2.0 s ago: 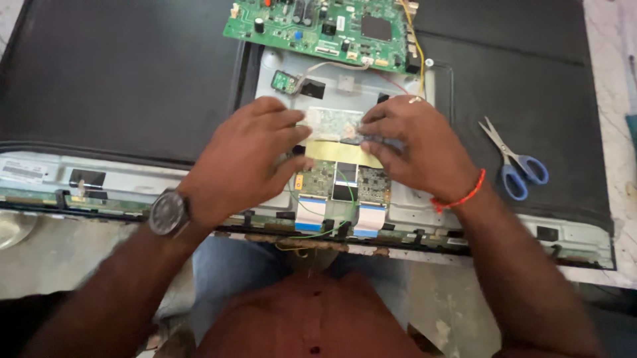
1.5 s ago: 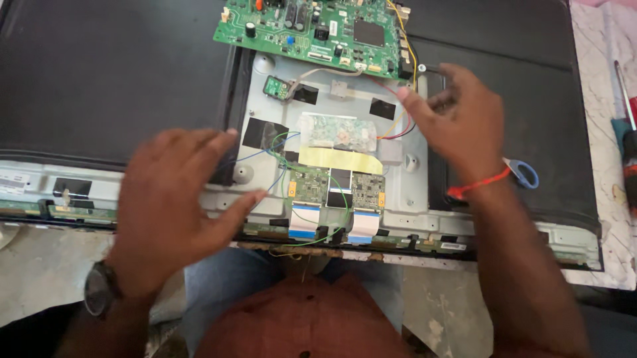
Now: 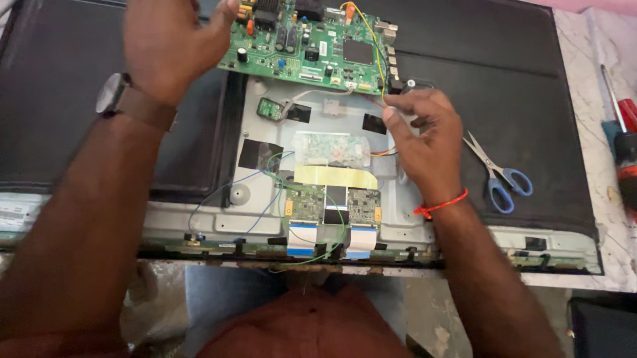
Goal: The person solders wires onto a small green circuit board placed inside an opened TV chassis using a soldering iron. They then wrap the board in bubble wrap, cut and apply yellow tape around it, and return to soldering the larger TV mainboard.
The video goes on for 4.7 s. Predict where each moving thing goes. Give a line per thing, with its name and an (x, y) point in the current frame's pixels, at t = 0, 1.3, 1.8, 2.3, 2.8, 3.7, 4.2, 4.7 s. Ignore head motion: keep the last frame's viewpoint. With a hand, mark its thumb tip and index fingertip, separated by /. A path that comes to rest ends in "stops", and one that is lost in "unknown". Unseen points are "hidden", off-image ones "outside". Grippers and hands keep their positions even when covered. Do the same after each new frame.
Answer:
large green TV mainboard: (309, 40) (292, 51) (276, 68) (267, 74) (264, 74) (282, 73) (291, 88) (301, 126)
small green sensor board with grey cable: (270, 108) (266, 111) (270, 134) hidden hidden (280, 144) (304, 292) (304, 293)
yellow and black wires: (381, 65) (381, 71) (386, 90) (385, 96) (390, 98) (404, 86) (405, 107) (397, 136)
left hand: (239, 1)/(212, 6) (192, 7)/(180, 33) (146, 42)/(144, 84) (140, 46)/(130, 102) (127, 72)/(154, 79) (127, 58)/(152, 91) (136, 63)/(153, 98) (182, 116)/(197, 119)
right hand: (389, 112)/(388, 100) (400, 123)/(401, 106) (398, 143)/(402, 131) (393, 153)/(397, 135) (387, 156)/(406, 128) (327, 143)/(318, 135) (366, 228)/(328, 210) (355, 349)/(331, 288)

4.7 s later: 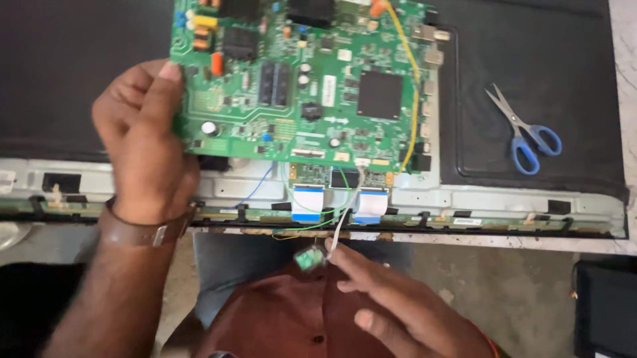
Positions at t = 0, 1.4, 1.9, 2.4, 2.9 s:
large green TV mainboard: (304, 78) (272, 53) (241, 56) (246, 64) (266, 75)
small green sensor board with grey cable: (311, 260) (336, 231) (336, 233) (319, 246) (312, 250)
yellow and black wires: (415, 85) (408, 51) (407, 54) (408, 45) (406, 33)
left hand: (168, 67)/(186, 71) (144, 78)/(161, 76) (112, 69)/(128, 69) (114, 74)/(129, 70) (134, 60)/(143, 74)
right hand: (364, 315)/(339, 254) (409, 137)/(433, 119) (422, 127)/(432, 112) (419, 127)/(427, 111) (432, 119)/(442, 102)

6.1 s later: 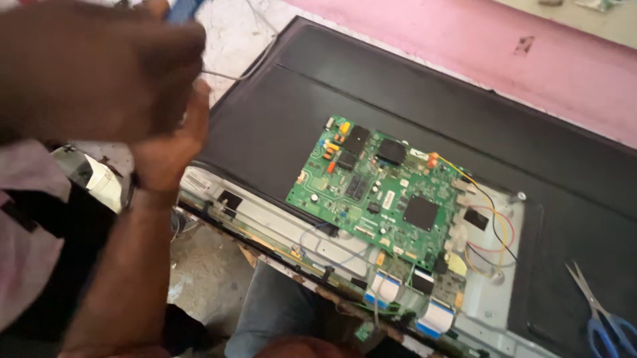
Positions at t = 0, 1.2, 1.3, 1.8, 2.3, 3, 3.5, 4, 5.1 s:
blue soldering iron: (184, 10) (487, 279) (494, 305) (497, 275) (502, 270) (508, 270) (509, 260) (530, 274) (478, 238)
yellow and black wires: (490, 197) (490, 197) (490, 197) (504, 204) (511, 208) (511, 213) (510, 213) (506, 197) (506, 197)
left hand: (175, 47)/(185, 40) (361, 194)/(381, 158) (413, 173)/(431, 139) (459, 179)/(456, 169) (463, 177)/(459, 171) (458, 182)/(451, 174) (462, 184)/(459, 176) (467, 168)/(463, 157) (430, 169)/(424, 161)
right hand: (564, 287)/outside (499, 318)/(541, 292) (514, 346)/(542, 329) (507, 287)/(515, 279) (511, 283)/(517, 272) (518, 282)/(520, 277) (521, 276)/(519, 263) (543, 289)/(544, 282) (493, 251)/(490, 243)

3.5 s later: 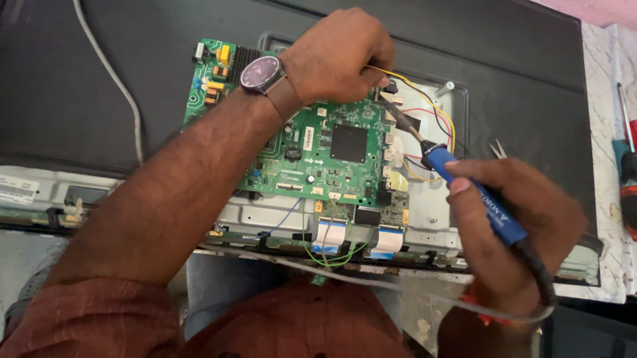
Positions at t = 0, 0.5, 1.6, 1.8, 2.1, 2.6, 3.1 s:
blue soldering iron: (448, 167) (473, 180) (413, 151) (404, 152) (407, 153) (489, 223) (265, 209)
yellow and black wires: (434, 104) (429, 86) (428, 86) (428, 86) (428, 79) (397, 66) (483, 124)
left hand: (382, 82)/(377, 72) (384, 61)/(377, 46) (343, 71)/(333, 61) (343, 70)/(337, 59) (352, 58)/(343, 45) (369, 48)/(357, 40) (220, 283)/(259, 275)
right hand: (463, 182)/(458, 168) (488, 194)/(487, 185) (431, 162)/(427, 153) (421, 165)/(417, 152) (423, 171)/(419, 157) (492, 286)/(509, 255) (239, 270)/(304, 261)

